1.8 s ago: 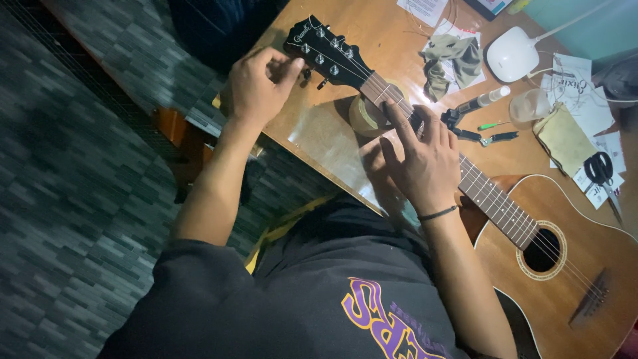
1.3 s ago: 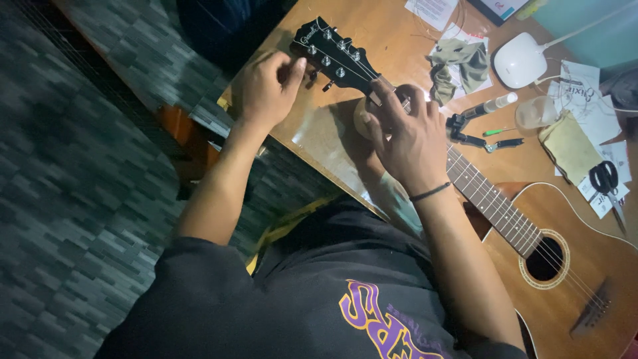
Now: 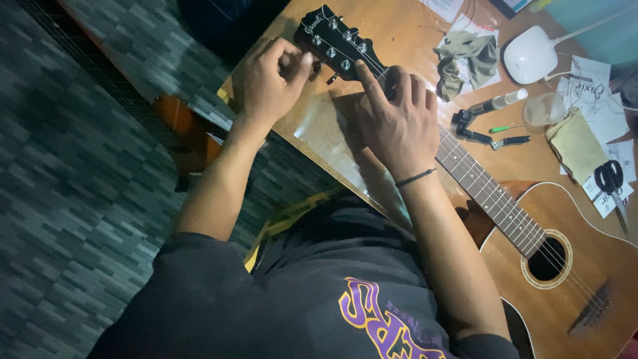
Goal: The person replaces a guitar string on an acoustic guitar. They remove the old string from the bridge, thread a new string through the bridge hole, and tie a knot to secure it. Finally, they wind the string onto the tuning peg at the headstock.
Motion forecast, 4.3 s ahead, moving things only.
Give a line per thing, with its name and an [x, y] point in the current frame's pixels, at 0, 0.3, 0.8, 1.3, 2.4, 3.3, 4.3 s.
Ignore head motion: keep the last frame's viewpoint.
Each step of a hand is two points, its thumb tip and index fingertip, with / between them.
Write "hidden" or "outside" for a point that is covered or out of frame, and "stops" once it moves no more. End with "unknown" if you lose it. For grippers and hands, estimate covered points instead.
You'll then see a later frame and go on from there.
left hand: [308, 57]/[299, 60] [306, 60]/[300, 59] [306, 62]/[299, 60] [307, 58]/[298, 62] [304, 40]/[297, 64] [304, 61]/[297, 61] [306, 45]/[299, 56]

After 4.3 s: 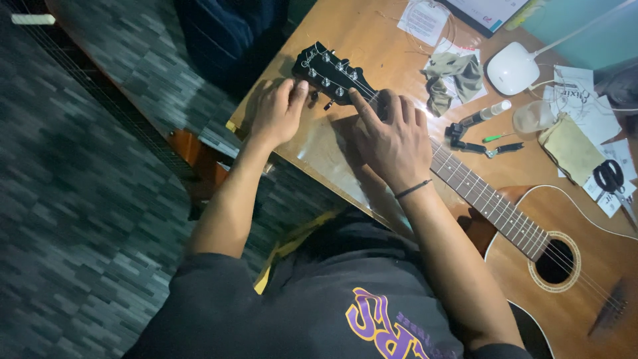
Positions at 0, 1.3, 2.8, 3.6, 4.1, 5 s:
thin metal guitar string: [463, 182] [457, 173] [444, 163] stops
left hand: [304, 77]/[298, 87] [305, 63]/[307, 54] [306, 68]/[304, 64] [308, 70]/[306, 65] [308, 72]/[303, 71] [306, 78]/[305, 76]
right hand: [362, 128]/[357, 92] [353, 121]/[358, 92] [317, 69]/[327, 67] [319, 69]/[327, 70] [321, 74]/[327, 72] [318, 73]/[320, 75]

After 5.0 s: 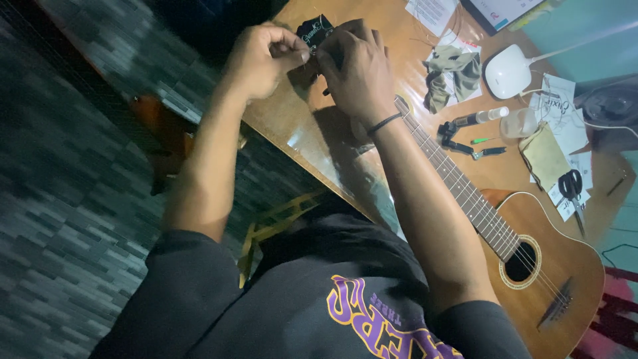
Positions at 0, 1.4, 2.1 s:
left hand: [307, 55]/[306, 53] [308, 51]/[305, 46] [302, 47]/[296, 42]
right hand: [323, 53]/[324, 55] [336, 39]/[339, 45] [334, 30]/[339, 36]

